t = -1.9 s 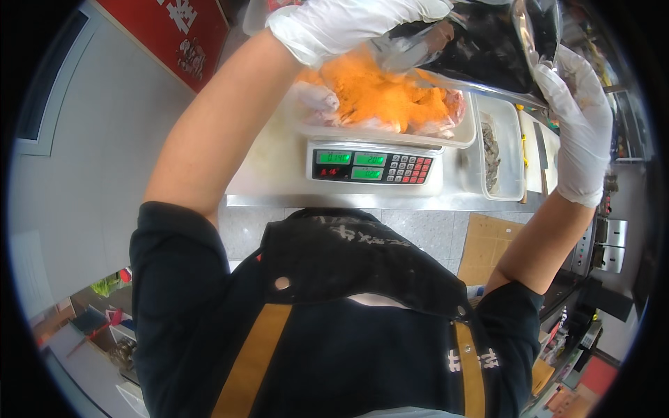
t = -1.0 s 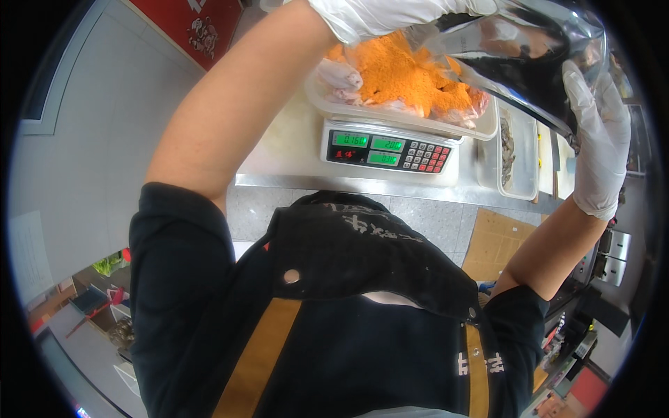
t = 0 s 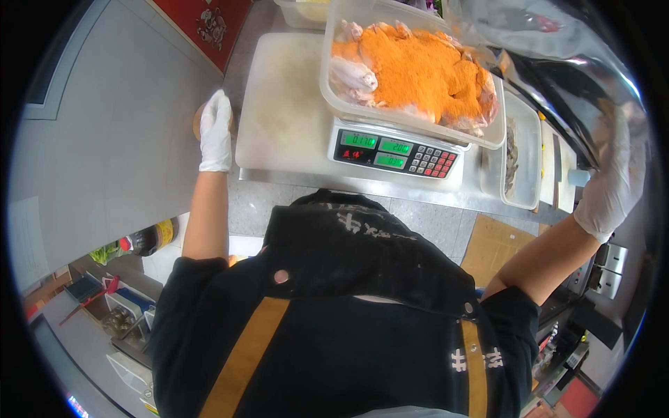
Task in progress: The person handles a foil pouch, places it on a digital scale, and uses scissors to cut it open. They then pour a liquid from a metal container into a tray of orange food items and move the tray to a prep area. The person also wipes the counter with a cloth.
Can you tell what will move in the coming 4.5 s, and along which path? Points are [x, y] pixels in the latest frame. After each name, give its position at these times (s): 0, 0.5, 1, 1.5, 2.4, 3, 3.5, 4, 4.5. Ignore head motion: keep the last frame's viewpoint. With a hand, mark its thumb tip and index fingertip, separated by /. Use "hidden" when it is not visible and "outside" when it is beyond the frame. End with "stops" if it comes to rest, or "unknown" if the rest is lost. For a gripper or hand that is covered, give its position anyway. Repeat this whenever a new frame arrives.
opened silver foil seasoning pouch: [554, 63] [564, 79] [556, 85] [543, 104] [562, 145] [571, 143] [563, 99] [522, 46] [515, 10]
left hand: [224, 96]/[222, 91] [223, 112]/[223, 107] [223, 115]/[226, 111] [223, 116]/[223, 111] [225, 97]/[227, 95] [224, 99]/[227, 96] [223, 101]/[226, 97] [215, 80]/[215, 68] outside
right hand: [615, 121]/[618, 103] [622, 130]/[621, 116] [619, 136]/[616, 119] [600, 131]/[601, 117] [595, 208]/[602, 201] [593, 209]/[598, 203] [622, 172]/[622, 160] unknown

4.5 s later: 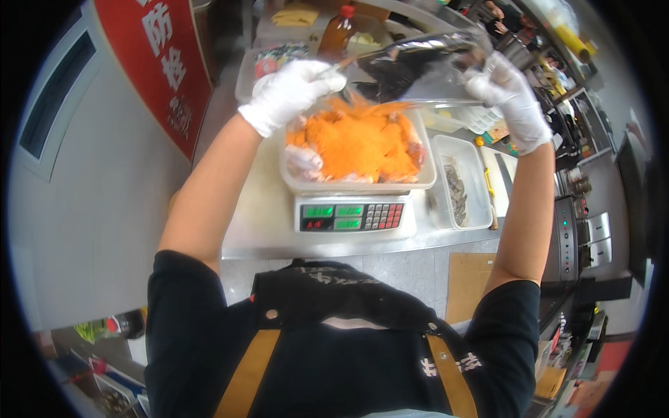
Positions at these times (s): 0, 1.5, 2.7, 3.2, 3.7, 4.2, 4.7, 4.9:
opened silver foil seasoning pouch: [413, 71] [422, 105] [454, 104] [449, 102] [468, 111] [455, 101] [436, 126] [434, 128]
left hand: [342, 83]/[338, 84] [433, 69]/[429, 73] [387, 77]/[371, 36] [407, 73]/[386, 31] [451, 149]/[468, 100] [427, 110]/[450, 81] [401, 123]/[409, 88] [399, 126]/[416, 90]
right hand: [468, 80]/[461, 67] [460, 84]/[452, 82] [479, 113]/[473, 108] [477, 122]/[477, 117] [489, 125]/[486, 114] [533, 121]/[507, 87] [514, 96]/[472, 65] [494, 90]/[455, 66]

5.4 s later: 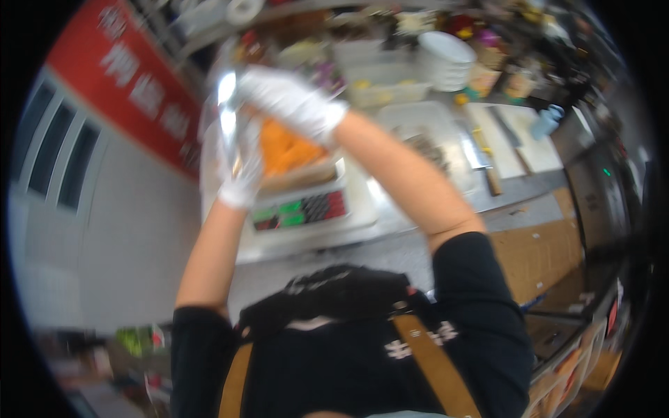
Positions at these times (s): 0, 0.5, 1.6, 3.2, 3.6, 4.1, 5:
opened silver foil seasoning pouch: [229, 117] [288, 120] [165, 356] [169, 350] hidden hidden hidden
left hand: [230, 129]/[238, 106] [254, 137]/[253, 109] [182, 375]/[181, 374] [170, 349]/[178, 350] [166, 321]/[178, 313] [124, 400]/[130, 410] unknown
right hand: [254, 73]/[241, 70] [367, 86]/[351, 72] [168, 347]/[166, 344] [119, 372]/[117, 361] outside outside [102, 357]/[110, 357]

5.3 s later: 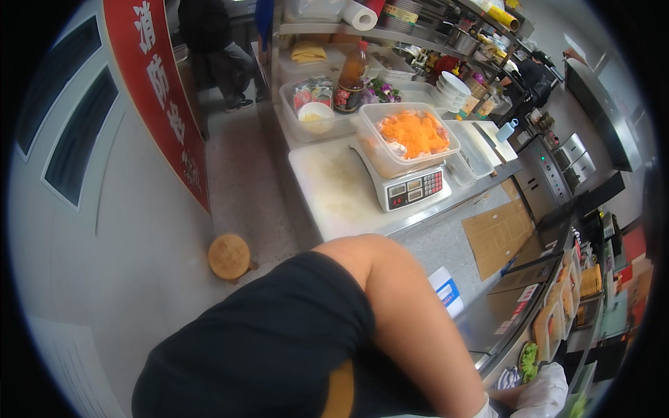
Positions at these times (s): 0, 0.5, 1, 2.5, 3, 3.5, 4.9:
right hand: [446, 362]/[449, 348] [439, 308]/[439, 296] [486, 351]/[480, 337] [462, 272]/[463, 275] [465, 271]/[462, 271] [459, 251]/[457, 254] [432, 180]/[425, 181]

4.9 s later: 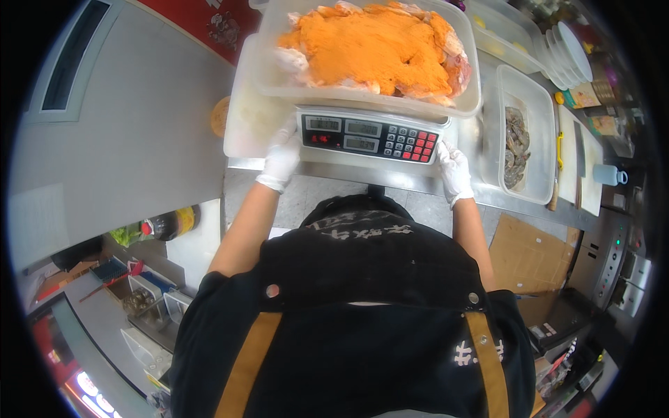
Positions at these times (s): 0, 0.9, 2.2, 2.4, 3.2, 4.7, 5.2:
digital scale: [370, 137] [374, 134] [401, 133] stops
left hand: [296, 135]/[300, 117] [300, 135]/[304, 115] [254, 125]/[263, 118] [201, 140]/[208, 133] [177, 58]/[184, 58] outside unknown
right hand: [439, 141]/[434, 136] [439, 144]/[436, 136] [552, 148]/[560, 126] [457, 128]/[463, 90] unknown

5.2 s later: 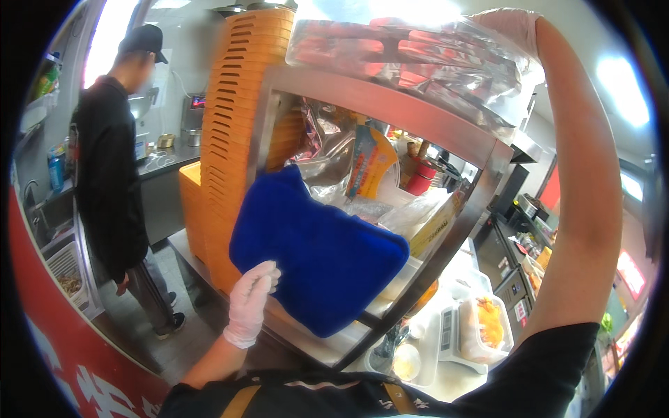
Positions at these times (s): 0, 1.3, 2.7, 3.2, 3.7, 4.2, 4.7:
sealed silver foil pouch with label: hidden hidden hidden outside [613, 288] [484, 405] [511, 414]
left hand: [267, 279]/[272, 265] [228, 230]/[239, 223] [204, 221]/[213, 219] [196, 236]/[205, 231] [276, 322]/[295, 322] [462, 401]/[486, 396] [509, 401]/[523, 401]
right hand: [469, 18]/[463, 15] [412, 17]/[414, 17] [396, 17]/[400, 15] outside [599, 277]/[619, 241] outside/[497, 407] outside

